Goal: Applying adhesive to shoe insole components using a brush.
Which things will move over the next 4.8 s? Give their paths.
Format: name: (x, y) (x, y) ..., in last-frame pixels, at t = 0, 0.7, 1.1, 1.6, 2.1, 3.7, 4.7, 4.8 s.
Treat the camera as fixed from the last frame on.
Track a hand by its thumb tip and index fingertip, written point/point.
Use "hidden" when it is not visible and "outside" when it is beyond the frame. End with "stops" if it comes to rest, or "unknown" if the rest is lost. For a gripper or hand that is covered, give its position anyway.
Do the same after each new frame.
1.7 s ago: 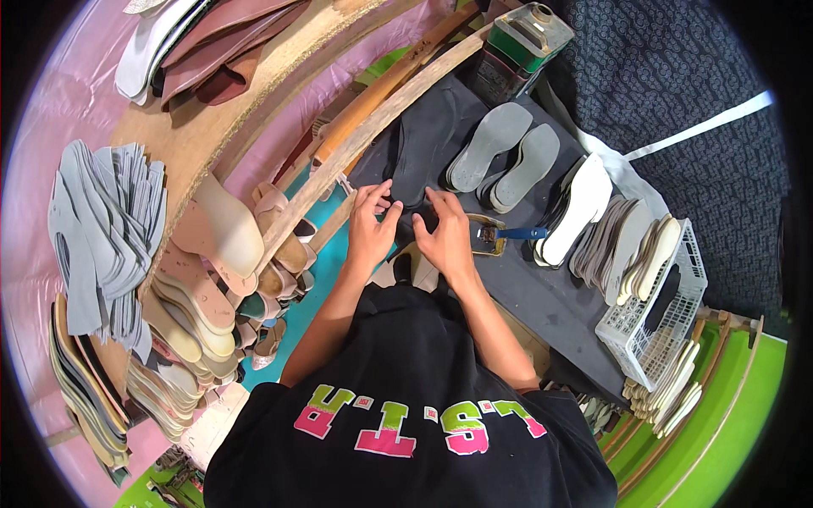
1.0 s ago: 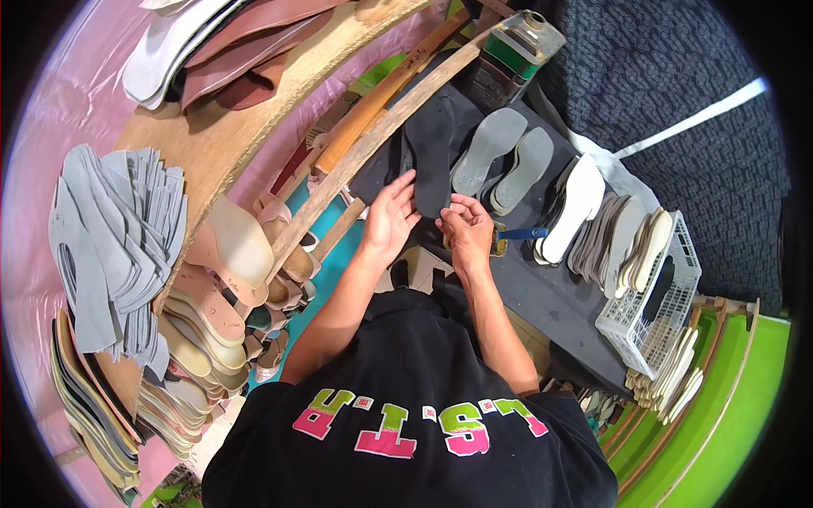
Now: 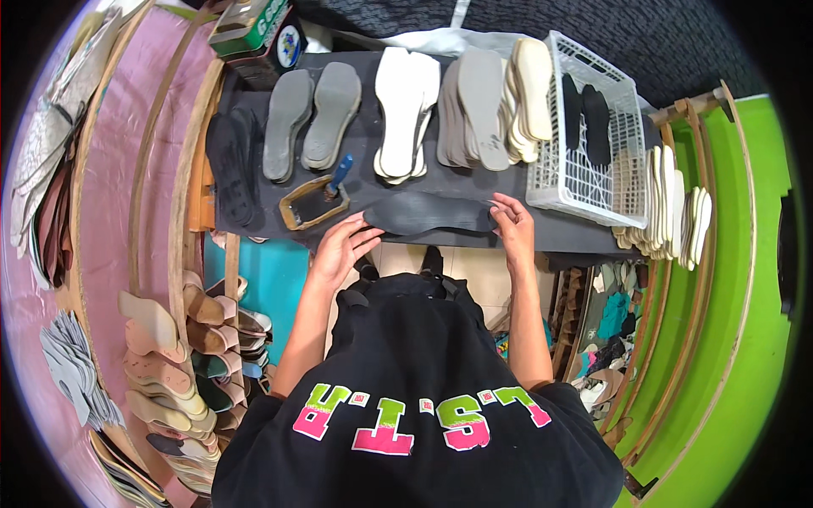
blue-handled brush: (339, 175) (339, 175) (339, 175) (328, 173) (321, 170) (481, 206) (490, 206) (511, 207)
left hand: (356, 220)/(368, 214) (387, 228)/(381, 208) (367, 225)/(363, 210) (327, 221)/(297, 189) (330, 222)/(304, 188) (404, 225)/(401, 196) (401, 232)/(406, 203) (403, 232)/(408, 207)
right hand: (492, 208)/(492, 195) (492, 232)/(494, 202) (465, 225)/(463, 197) (333, 181)/(342, 172) (332, 180)/(335, 169) (472, 201)/(481, 196) (468, 207)/(478, 201) (500, 206)/(508, 201)

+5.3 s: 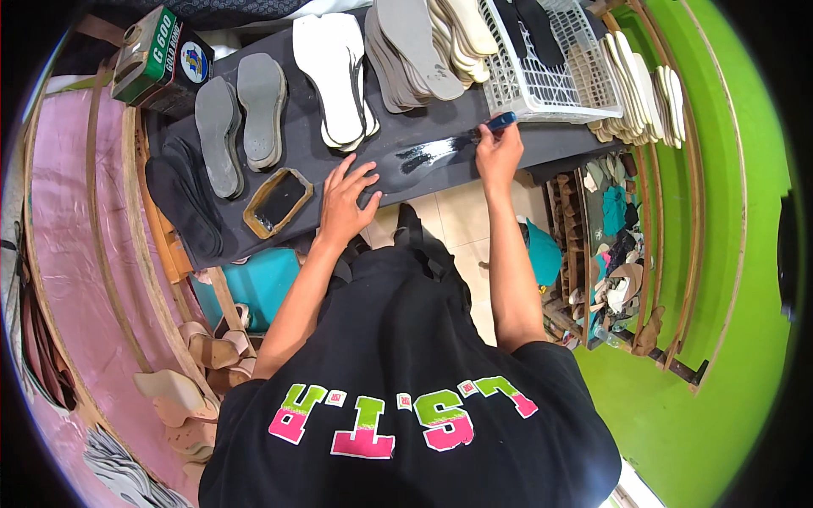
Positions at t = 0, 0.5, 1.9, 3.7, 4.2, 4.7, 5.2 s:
blue-handled brush: (490, 127) (482, 121) (485, 152) (477, 134) (476, 155) (432, 180) (413, 162)
right hand: (480, 128)/(485, 122) (471, 123)/(480, 113) (481, 153)/(486, 148) (467, 135)/(474, 130) (459, 154)/(465, 152) (420, 182)/(425, 179) (406, 169)/(410, 160)

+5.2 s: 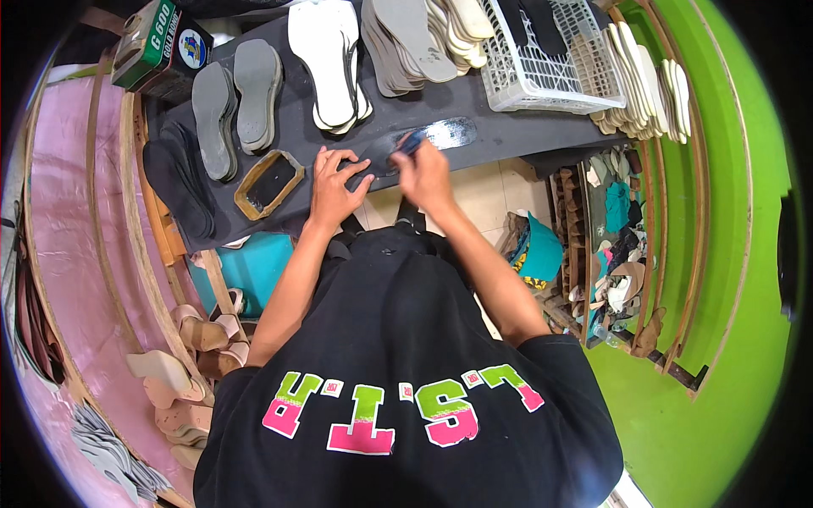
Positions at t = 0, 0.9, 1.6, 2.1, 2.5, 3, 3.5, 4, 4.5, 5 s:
blue-handled brush: (408, 146) (409, 138) (376, 148) (383, 141) (362, 142) (363, 145) (360, 146) (358, 141) (378, 137) (364, 140)
left hand: (368, 177)/(367, 164) (359, 177)/(353, 169) (353, 174)/(348, 164) stops
right hand: (400, 153)/(404, 144) (397, 147)/(404, 138) (369, 153)/(379, 143) (375, 148)/(382, 141) (359, 152)/(365, 141) (360, 155)/(360, 140) (359, 154)/(356, 146) (356, 152)/(359, 140) (373, 144)/(375, 137) (357, 146)/(365, 134)

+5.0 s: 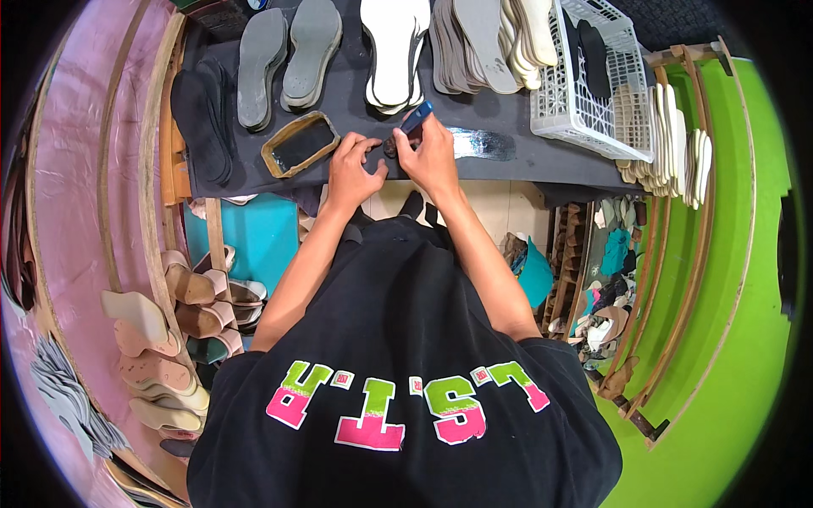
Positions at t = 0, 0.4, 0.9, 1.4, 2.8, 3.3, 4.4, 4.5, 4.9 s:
blue-handled brush: (408, 127) (411, 127) (428, 128) (457, 130) (461, 121) (487, 127) (536, 144) (519, 147) (540, 158)
right hand: (399, 131)/(410, 122) (403, 127)/(415, 120) (413, 129)/(425, 124) (439, 129)/(450, 126) (445, 123)/(456, 120) (473, 126)/(481, 123) (519, 140)/(526, 139) (509, 150)/(517, 141) (529, 150)/(536, 151)

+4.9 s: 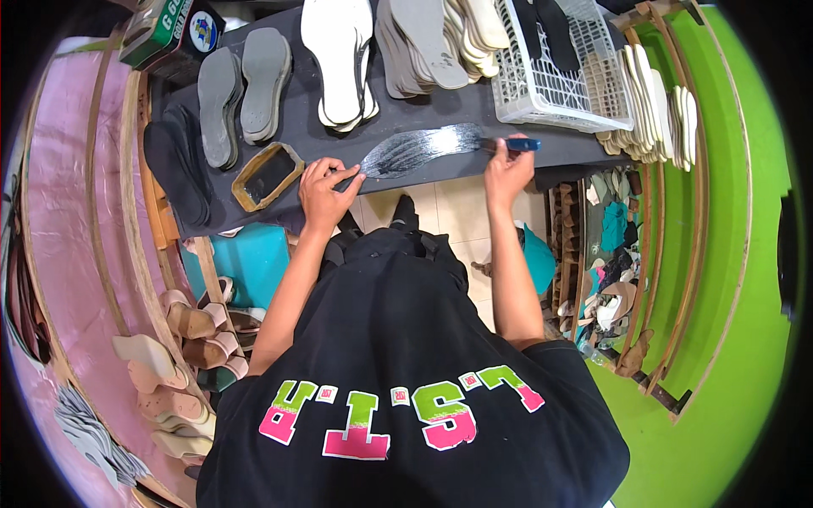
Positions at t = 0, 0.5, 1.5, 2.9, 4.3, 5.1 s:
blue-handled brush: (511, 145) (501, 131) (484, 130) (402, 146) (435, 145) (282, 154)
left hand: (361, 177)/(357, 168) (362, 177)/(358, 168) (364, 177)/(358, 167) (359, 177)/(355, 169) (360, 184)/(353, 169) (273, 192)/(249, 178)
right hand: (497, 139)/(505, 138) (486, 129)/(493, 127) (470, 132)/(477, 124) (413, 149)/(409, 135) (423, 146)/(428, 139) (291, 160)/(290, 150)

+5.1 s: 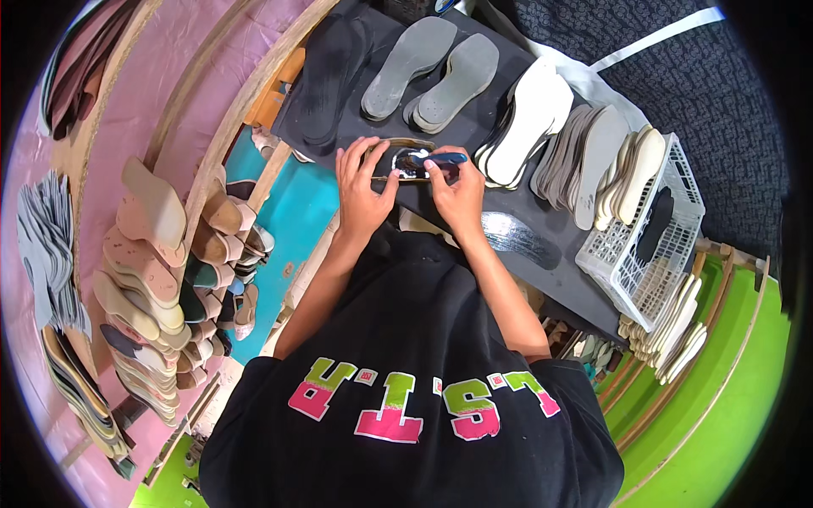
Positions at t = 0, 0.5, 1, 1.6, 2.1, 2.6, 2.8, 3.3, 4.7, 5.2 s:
black insole: (499, 231) (499, 231) (496, 230) (488, 227) (497, 241) (608, 253) (640, 239) (621, 189) stops
left hand: (393, 171)/(387, 144) (435, 206)/(445, 191) (463, 241)/(479, 203) (470, 242)/(464, 203) (473, 219)/(487, 216) (631, 207)/(626, 196) (677, 191)/(669, 185) (656, 162)/(645, 159) (650, 173)/(641, 152) (647, 168)/(638, 147)
right hand: (430, 163)/(436, 154) (464, 184)/(490, 151) (518, 247)/(537, 227) (520, 258)/(535, 232) (525, 280)/(525, 256) (615, 321)/(618, 279) (638, 294)/(638, 265) (620, 218)/(622, 213) (606, 233)/(628, 209) (606, 232)/(627, 208)

